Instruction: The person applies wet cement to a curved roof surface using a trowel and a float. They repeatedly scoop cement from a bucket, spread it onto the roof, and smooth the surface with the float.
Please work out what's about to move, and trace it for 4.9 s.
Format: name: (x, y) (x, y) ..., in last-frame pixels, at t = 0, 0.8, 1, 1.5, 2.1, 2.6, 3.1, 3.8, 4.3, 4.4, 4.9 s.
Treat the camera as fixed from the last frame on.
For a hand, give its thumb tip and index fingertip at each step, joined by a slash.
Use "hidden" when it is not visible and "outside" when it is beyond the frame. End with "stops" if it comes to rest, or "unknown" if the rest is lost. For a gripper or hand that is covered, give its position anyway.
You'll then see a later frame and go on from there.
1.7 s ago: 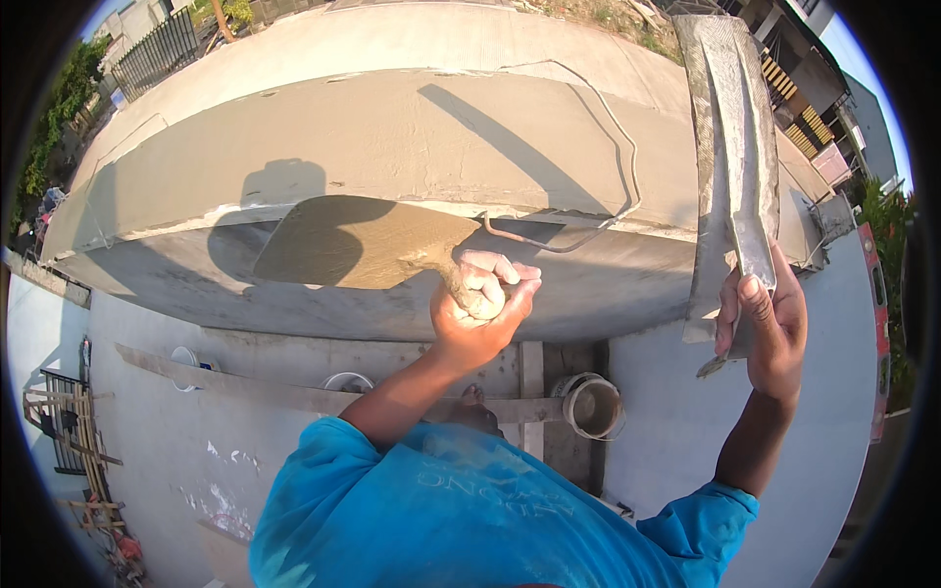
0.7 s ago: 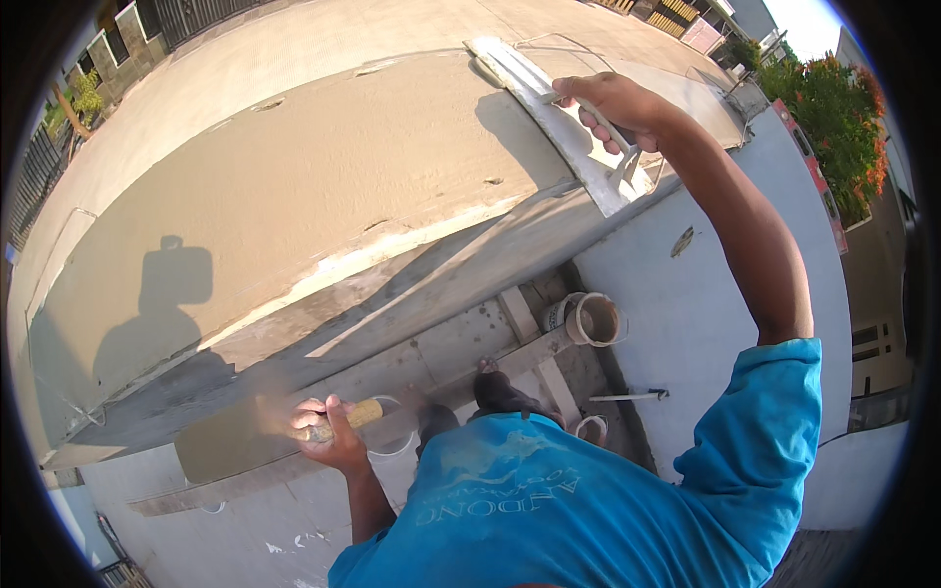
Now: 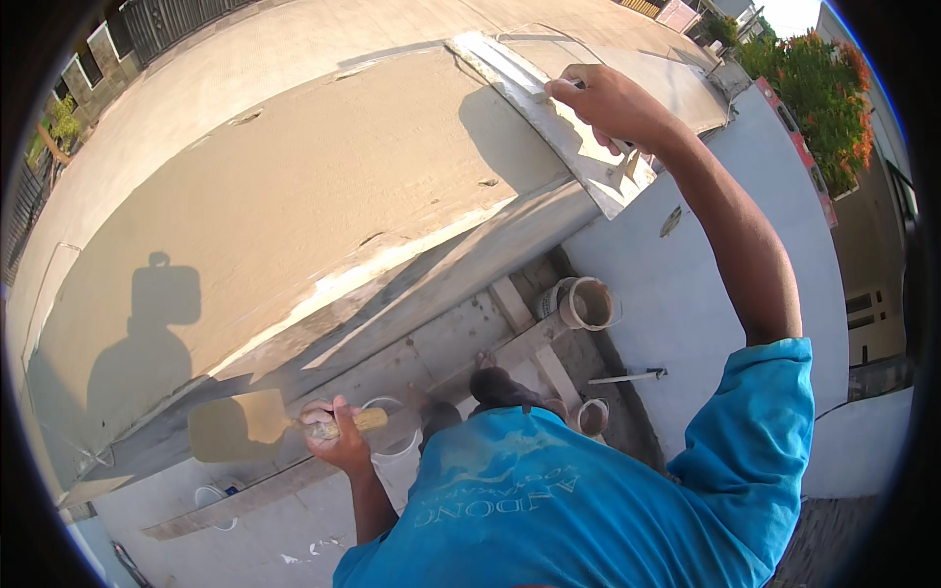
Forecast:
wooden-handled cement trowel: (257, 423) (261, 431) (262, 434) (258, 438) (258, 441) (260, 454) (275, 449) (309, 351) (592, 271) (618, 268) (671, 266)
long rectangular plastering float: (559, 123) (526, 114) (586, 110) (589, 111) (448, 157) (560, 109) (395, 153) (564, 130) (713, 304) (703, 308) (676, 286)
left hand: (339, 400)/(330, 419) (344, 409)/(337, 429) (342, 412)/(334, 430) (337, 414)/(329, 432) (337, 416)/(331, 434) (327, 422)/(322, 440) (341, 418)/(336, 434) (389, 420)/(383, 422) (579, 320)/(564, 345) (599, 313)/(582, 337) (645, 301)/(627, 316)
right hand: (560, 89)/(579, 111) (534, 64)/(529, 84) (588, 75)/(585, 96) (587, 69)/(582, 94) (432, 97)/(441, 130) (560, 60)/(552, 86) (379, 96)/(389, 125) (571, 172)/(511, 147) (672, 288)/(661, 255) (667, 288)/(659, 261) (680, 298)/(672, 287)

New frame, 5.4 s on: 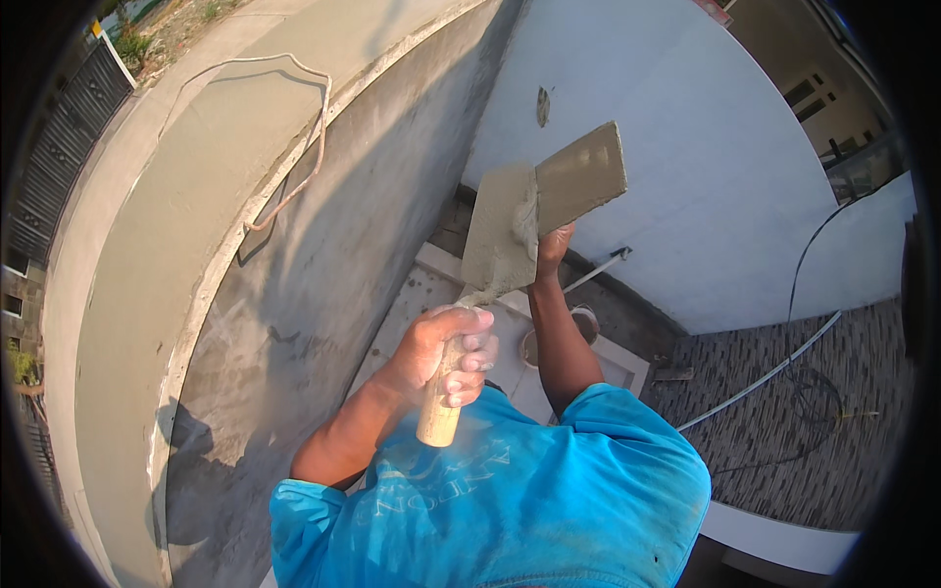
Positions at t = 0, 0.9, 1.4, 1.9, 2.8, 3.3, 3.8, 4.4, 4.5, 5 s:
wooden-handled cement trowel: (498, 250) (498, 207) (462, 253) (329, 182) (293, 325) (321, 357) (338, 375) (315, 415) (311, 413) (309, 419)
long rectangular plastering float: (578, 179) (537, 179) (545, 165) (557, 190) (444, 248) (472, 241) (450, 222) (421, 191) (409, 176) (347, 193)
left hand: (479, 312)/(462, 342) (481, 256)/(469, 283) (446, 296)/(436, 322) (377, 274)/(371, 298) (332, 283)/(335, 282) (364, 311)/(358, 314) (343, 395)/(335, 403) (338, 452)/(327, 458) (333, 450)/(323, 454) (325, 458)/(313, 456)
right hand: (541, 216)/(526, 210) (531, 209)/(520, 206) (539, 205)/(521, 208) (505, 275)/(515, 241) (451, 228)/(457, 183) (476, 224)/(489, 187) (447, 219)/(458, 184) (432, 214)/(437, 182) (423, 199)/(431, 157) (375, 208)/(380, 187)

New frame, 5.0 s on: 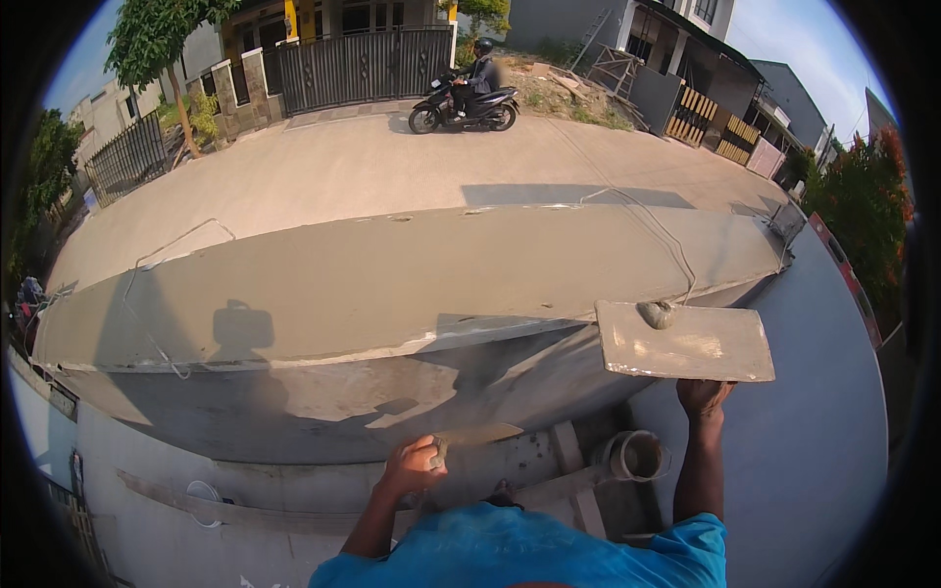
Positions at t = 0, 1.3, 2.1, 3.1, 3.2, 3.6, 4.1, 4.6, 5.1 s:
wooden-handled cement trowel: (468, 437) (403, 436) (397, 447) (393, 469) (390, 468) (389, 466) (375, 471) (373, 467) (370, 462)
long rectangular plastering float: (685, 341) (649, 242) (550, 248) (526, 273) (544, 263) (616, 255) (549, 273) (348, 320) (581, 267)
left hand: (445, 468)/(436, 458) (391, 441)/(393, 437) (382, 457)/(383, 449) (372, 476)/(371, 471) (370, 475)/(366, 472) (372, 476)/(370, 472) (358, 481)/(355, 479) (356, 479)/(350, 477) (350, 490)/(340, 489)
right hand: (682, 357)/(708, 349) (681, 307)/(692, 273) (575, 243)/(587, 228) (532, 257)/(554, 240) (545, 242)/(565, 231) (611, 224)/(623, 239) (539, 235)/(556, 250) (348, 270)/(358, 282) (574, 233)/(586, 251)

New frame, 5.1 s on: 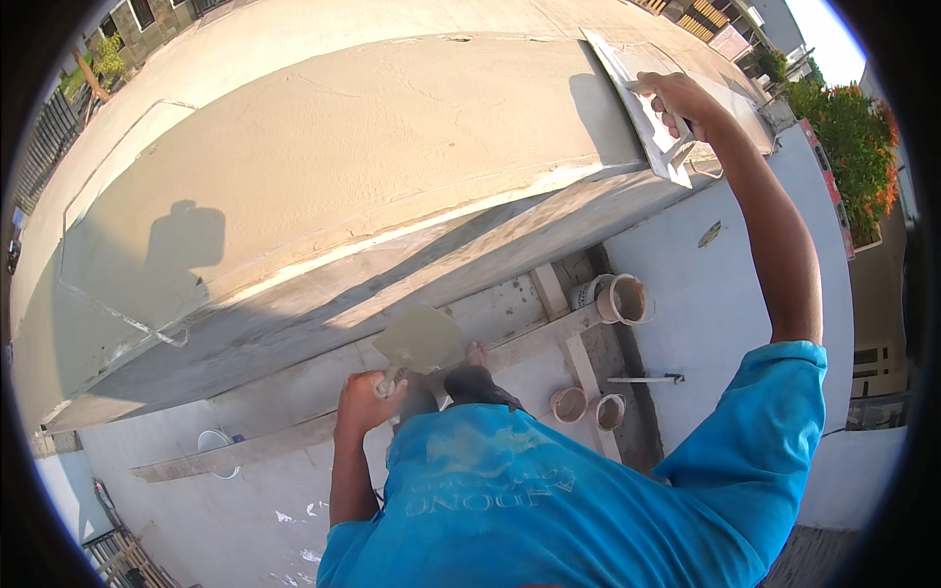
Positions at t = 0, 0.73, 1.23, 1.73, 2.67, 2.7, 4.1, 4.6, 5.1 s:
wooden-handled cement trowel: (415, 345) (410, 355) (441, 321) (655, 294) (695, 305) (697, 304) (559, 236) (398, 367) (374, 374)
long rectangular plastering float: (640, 110) (293, 182) (637, 109) (763, 308) (759, 264) (751, 259) (734, 144) (612, 56) (648, 76)
left hand: (403, 387)/(389, 388) (398, 399)/(386, 395) (426, 388)/(410, 375) (621, 319)/(617, 339) (663, 318)/(655, 340) (666, 316)/(659, 339) (600, 268)/(594, 240) (449, 366)/(426, 345) (419, 376)/(406, 361)
right hand: (639, 78)/(641, 96) (258, 130)/(272, 146) (684, 78)/(637, 52) (722, 322)/(729, 287) (744, 293)/(735, 275) (731, 290)/(725, 274) (744, 195)/(764, 182) (628, 54)/(637, 62) (638, 61)/(648, 68)

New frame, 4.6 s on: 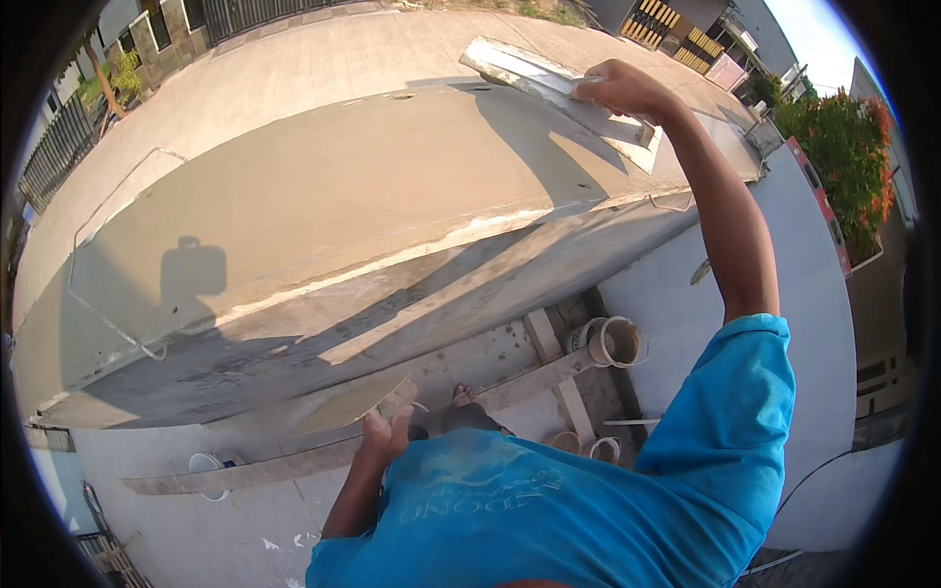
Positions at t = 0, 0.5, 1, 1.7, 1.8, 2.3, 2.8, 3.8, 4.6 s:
wooden-handled cement trowel: (357, 404) (335, 408) (338, 392) (329, 397) (329, 400) (320, 405) (323, 401) (335, 399) (322, 424)
long rectangular plastering float: (563, 97) (603, 113) (568, 140) (558, 151) (529, 156) (353, 216) (551, 153) (623, 147) (302, 207)
left hand: (405, 406)/(385, 385) (377, 414)/(365, 399) (372, 414)/(364, 400) (362, 419)/(355, 408) (360, 421)/(352, 410) (350, 429)/(342, 416) (349, 428)/(342, 414) (360, 429)/(353, 418) (342, 445)/(337, 431)
right hand: (577, 93)/(590, 99) (591, 98)/(605, 104) (567, 123)/(589, 117) (557, 117)/(566, 138) (524, 118)/(537, 140) (341, 163)/(378, 182) (536, 122)/(559, 131) (620, 119)/(621, 134) (268, 157)/(303, 165)

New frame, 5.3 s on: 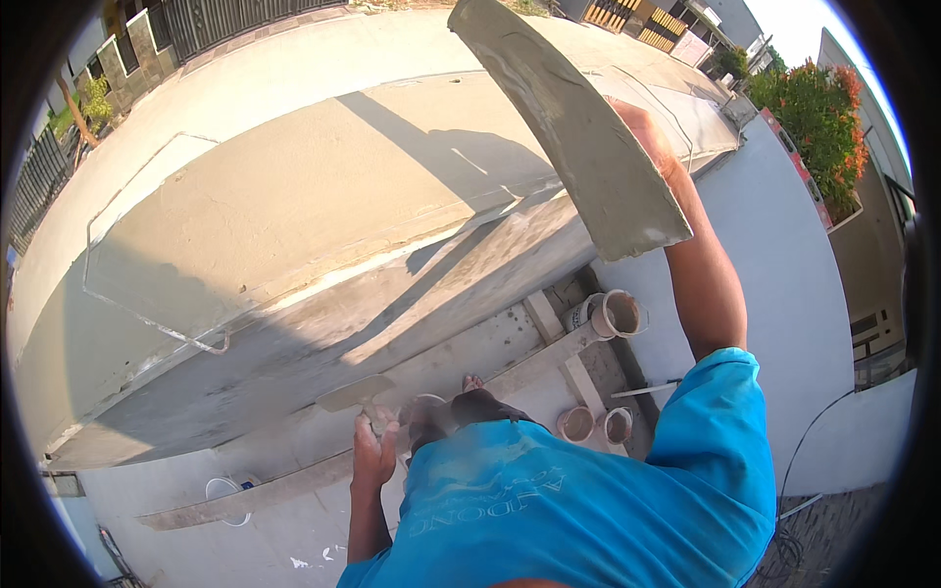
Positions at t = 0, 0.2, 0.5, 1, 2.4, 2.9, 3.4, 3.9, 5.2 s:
wooden-handled cement trowel: (359, 394) (382, 375) (402, 369) (394, 356) (413, 356) (441, 358) (440, 370) (450, 337) (672, 266)
long rectangular plastering float: (576, 129) (655, 127) (635, 128) (606, 123) (654, 132) (548, 135) (344, 212) (590, 143) (766, 267)
left hand: (391, 425)/(382, 416) (408, 413)/(399, 403) (430, 408)/(420, 400) (429, 398)/(421, 392) (424, 408)/(416, 404) (436, 413)/(423, 402) (425, 424)/(414, 414) (437, 405)/(432, 393) (657, 284)/(651, 301)
right hand: (594, 95)/(570, 107) (660, 105)/(652, 127) (634, 103)/(639, 120) (612, 102)/(613, 115) (648, 107)/(650, 122) (539, 94)/(546, 116) (318, 141)/(324, 159) (629, 104)/(581, 94) (749, 276)/(743, 259)

